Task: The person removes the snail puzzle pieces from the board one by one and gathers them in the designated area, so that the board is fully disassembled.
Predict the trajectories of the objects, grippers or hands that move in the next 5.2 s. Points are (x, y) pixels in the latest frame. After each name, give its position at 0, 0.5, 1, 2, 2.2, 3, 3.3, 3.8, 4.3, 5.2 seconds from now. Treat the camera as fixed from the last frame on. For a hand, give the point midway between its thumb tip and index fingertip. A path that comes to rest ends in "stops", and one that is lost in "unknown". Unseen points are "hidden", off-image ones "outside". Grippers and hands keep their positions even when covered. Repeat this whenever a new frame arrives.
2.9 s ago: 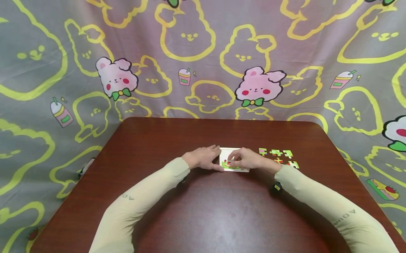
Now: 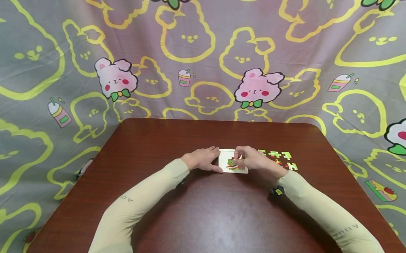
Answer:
green corner puzzle piece: (232, 162) (240, 160) (247, 160) (265, 172) (266, 173) stops
right hand: (234, 162) (242, 160) (250, 160) (268, 171) (269, 173) (269, 173) (268, 171) (256, 163) (245, 161) (234, 167)

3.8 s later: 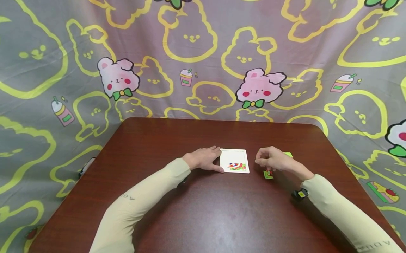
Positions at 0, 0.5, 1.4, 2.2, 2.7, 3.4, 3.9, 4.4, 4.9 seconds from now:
red-striped edge puzzle piece: (234, 167) (234, 167) (234, 167) (233, 166) (233, 166) (233, 166) (234, 166) (238, 165) (250, 166)
right hand: (257, 163) (246, 161) (236, 166) (235, 168) (236, 168) (236, 167) (236, 166) (242, 165) (255, 166)

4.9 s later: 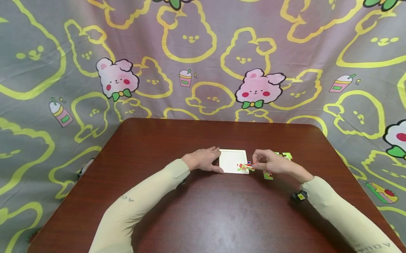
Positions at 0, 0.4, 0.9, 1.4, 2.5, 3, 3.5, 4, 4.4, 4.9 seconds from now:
red-striped edge puzzle piece: (249, 167) (261, 167) (271, 169) (280, 175) (283, 177) stops
right hand: (254, 167) (267, 168) (277, 170) (284, 174) (285, 174) (274, 168) (260, 163) (250, 165) (246, 168) (244, 169)

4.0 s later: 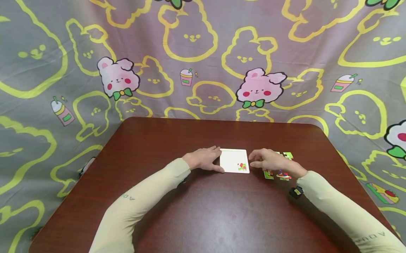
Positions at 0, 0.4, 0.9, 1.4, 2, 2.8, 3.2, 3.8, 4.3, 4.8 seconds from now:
green, red and white corner puzzle piece: (242, 167) (242, 167) (242, 167) (242, 166) (242, 165) (255, 163) (268, 164) (285, 169) (296, 175) (299, 178)
right hand: (251, 164) (247, 167) (245, 168) (244, 168) (245, 165) (258, 162) (271, 163) (288, 168) (298, 174) (300, 176)

